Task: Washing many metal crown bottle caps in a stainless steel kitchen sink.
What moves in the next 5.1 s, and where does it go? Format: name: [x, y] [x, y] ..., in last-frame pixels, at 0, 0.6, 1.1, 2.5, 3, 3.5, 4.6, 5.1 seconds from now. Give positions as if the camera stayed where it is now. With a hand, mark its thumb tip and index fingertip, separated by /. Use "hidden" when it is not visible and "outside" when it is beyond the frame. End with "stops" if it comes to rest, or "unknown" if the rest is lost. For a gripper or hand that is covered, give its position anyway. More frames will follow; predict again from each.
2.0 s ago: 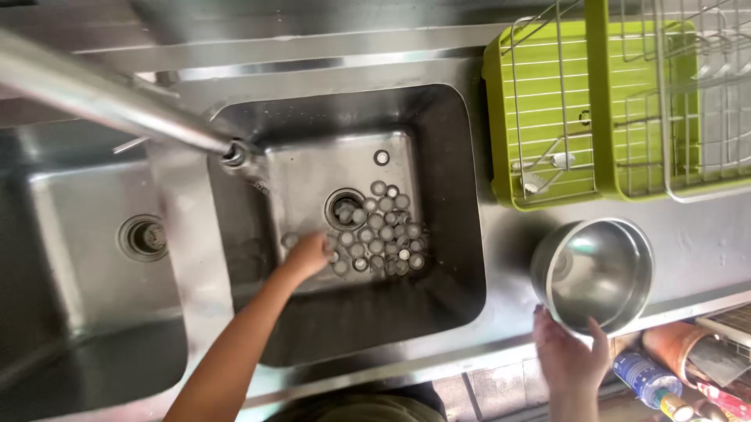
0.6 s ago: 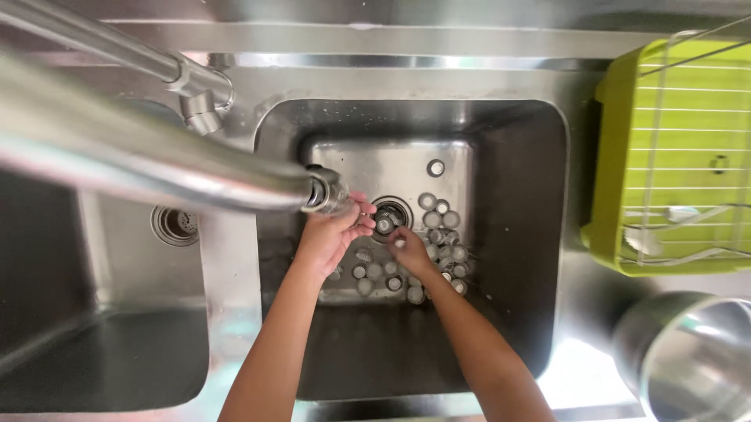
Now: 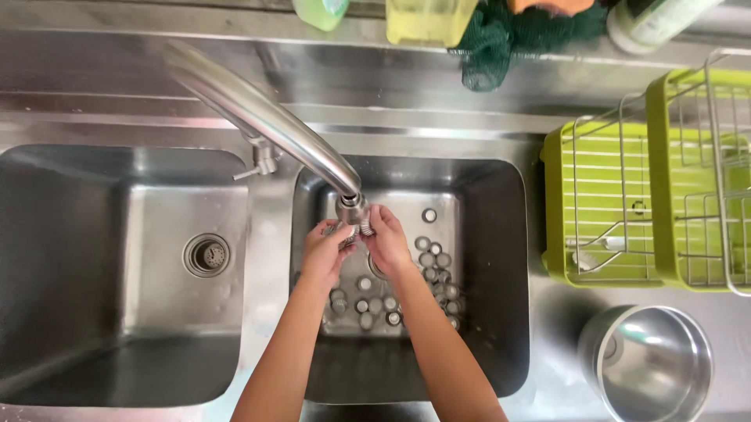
bunch of fluted metal caps: [356, 232] [350, 229] [350, 227] [351, 229] [360, 232] [368, 228] [369, 239] [587, 315]
left hand: [350, 224]/[344, 222] [352, 238]/[342, 221] [333, 225]/[332, 221] [346, 229]/[343, 225] [367, 224]/[367, 218] [359, 217]/[359, 206] [365, 244]/[355, 236] [533, 322]/[537, 324]
right hand: [373, 209]/[365, 208] [352, 224]/[347, 216] [362, 217]/[357, 210] [376, 211]/[371, 208] [369, 207]/[360, 202] [373, 219]/[371, 219] [380, 242]/[376, 220] [618, 356]/[638, 336]

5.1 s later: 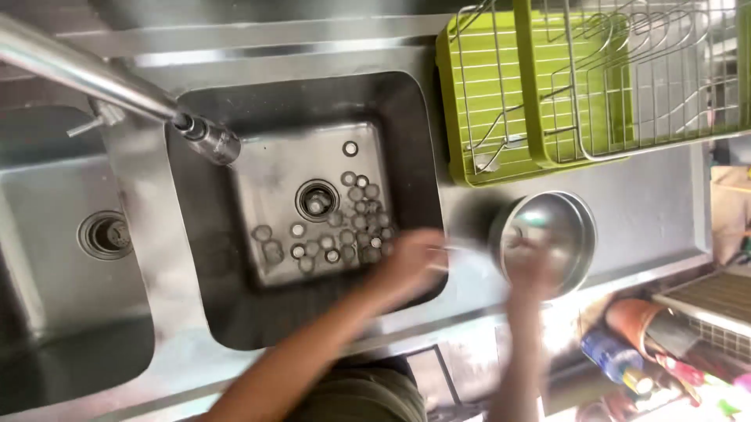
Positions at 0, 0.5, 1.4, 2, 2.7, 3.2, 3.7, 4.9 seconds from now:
bunch of fluted metal caps: [499, 244] [526, 252] stops
bunch of fluted metal caps: hidden hidden [385, 292] [271, 192] [271, 193] [251, 195] [240, 191] [224, 186]
left hand: [449, 262]/[453, 263] [387, 259]/[387, 260] [309, 299]/[308, 302] [271, 195]/[263, 180] [251, 169]/[263, 168] [265, 200]/[247, 181] [252, 200]/[237, 177] [205, 192]/[198, 175]
right hand: [523, 275]/[537, 254] [427, 259]/[431, 237] [369, 293]/[366, 285] [278, 177]/[273, 166] [282, 172]/[283, 172] [259, 174]/[254, 164] [242, 171]/[238, 171] [243, 188]/[232, 181]

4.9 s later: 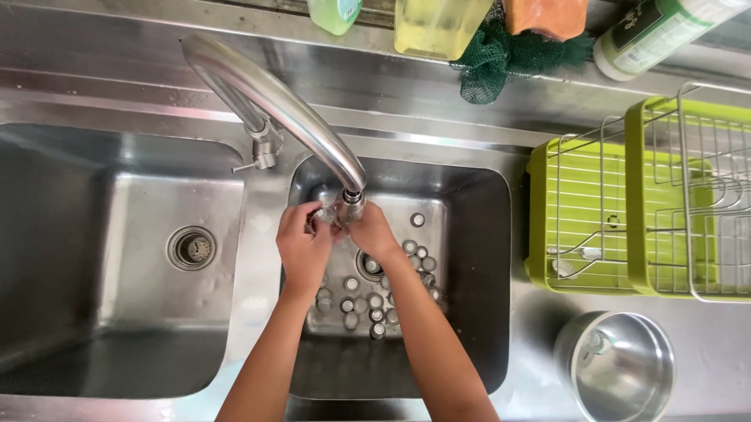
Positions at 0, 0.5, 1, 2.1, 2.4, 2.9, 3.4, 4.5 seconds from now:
bunch of fluted metal caps: [331, 216] [333, 229] [348, 222] [353, 221] [358, 222] [363, 218] [369, 214] [584, 344]
left hand: [320, 219]/[319, 204] [321, 227]/[327, 219] [362, 221]/[349, 218] [335, 210]/[337, 207] [348, 206]/[347, 211] [361, 219]/[356, 210] [355, 207]/[359, 206] [457, 307]/[450, 313]
right hand: [341, 220]/[334, 212] [352, 218]/[346, 200] [369, 208]/[349, 205] [380, 205]/[356, 201] [372, 215]/[365, 211] [366, 210]/[364, 209] [379, 215]/[379, 202] [491, 334]/[488, 320]

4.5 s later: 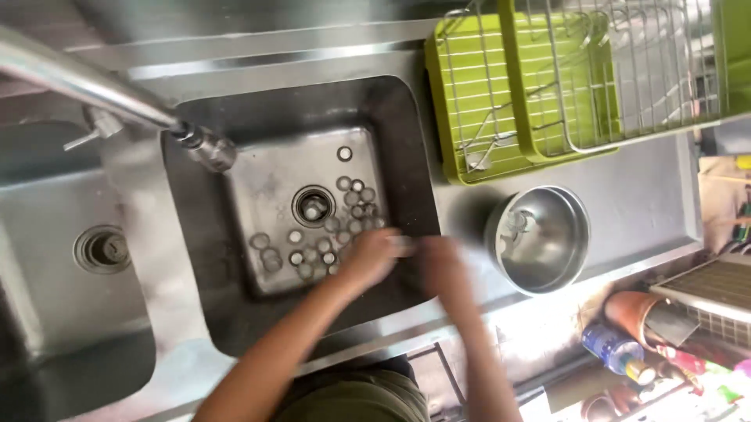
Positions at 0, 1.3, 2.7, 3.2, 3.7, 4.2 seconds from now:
bunch of fluted metal caps: hidden [370, 256] [255, 198] [256, 197] [261, 188] [255, 193]
left hand: [396, 243]/[392, 251] [272, 308]/[272, 303] [268, 204]/[236, 170] [269, 210]/[242, 169] [242, 189]/[233, 178] [256, 189]/[239, 176]
right hand: [434, 260]/[429, 247] [368, 269]/[362, 262] [257, 179]/[252, 175] [253, 183]/[249, 179] [253, 192]/[257, 184] [259, 200]/[256, 172]

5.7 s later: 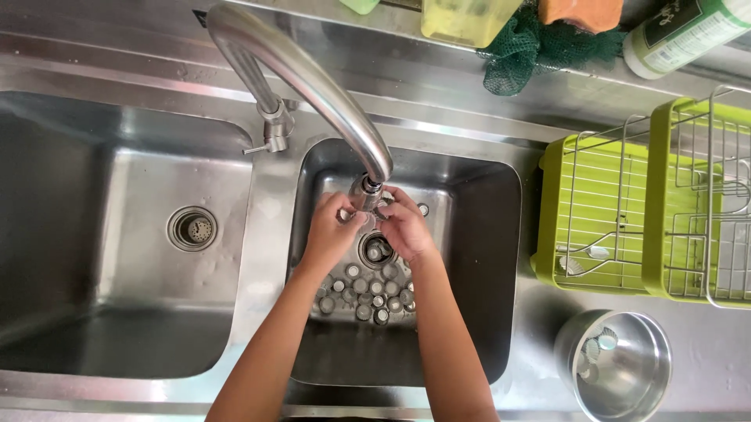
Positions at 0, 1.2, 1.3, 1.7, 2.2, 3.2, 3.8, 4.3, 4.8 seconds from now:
bunch of fluted metal caps: [361, 215] [348, 225] [344, 227] [334, 234] [340, 221] [384, 209] [379, 212] [350, 201] [361, 219]
left hand: [363, 214]/[350, 210] [348, 237]/[345, 230] [344, 242]/[342, 236] [333, 238]/[333, 237] [331, 240]/[331, 239] [377, 200]/[375, 191] [380, 206]/[379, 199] [329, 206]/[325, 196] [337, 226]/[338, 208]
right hand: [385, 204]/[375, 186] [370, 198]/[369, 178] [374, 197]/[376, 174] [371, 194]/[360, 184] [364, 189]/[350, 183] [414, 199]/[400, 198] [401, 216]/[400, 205] [369, 207]/[368, 187] [384, 215]/[379, 209]

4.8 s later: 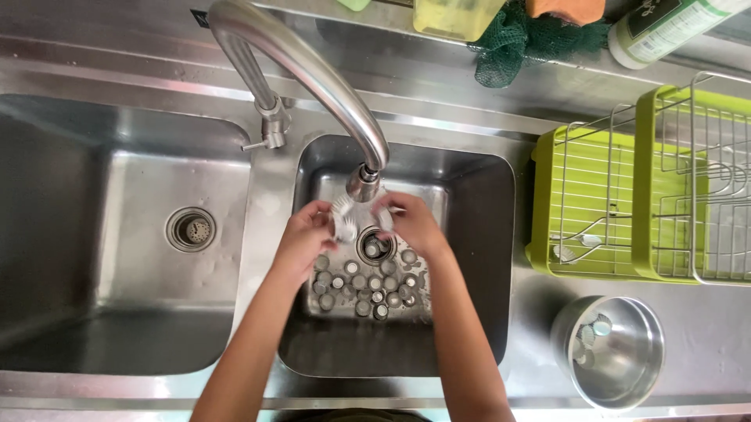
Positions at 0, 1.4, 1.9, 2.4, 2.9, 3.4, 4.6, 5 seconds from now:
bunch of fluted metal caps: [358, 220] [610, 345] [582, 332] stops
bunch of fluted metal caps: hidden hidden [344, 281] [326, 269] [352, 289] [381, 269] [359, 206] [358, 208]
left hand: [334, 226]/[335, 209] [630, 354]/[643, 340] [383, 320]/[384, 320] [332, 288]/[323, 258] [355, 307]/[365, 286] [381, 269]/[381, 261] [347, 210]/[338, 201] [352, 209]/[350, 197]
right hand: [380, 215]/[374, 209] [643, 377]/[652, 353] [612, 288]/[613, 277] [585, 273]/[592, 262] [553, 326]/[565, 317] [402, 249]/[388, 253] [364, 203]/[368, 194] [373, 190]/[368, 188]

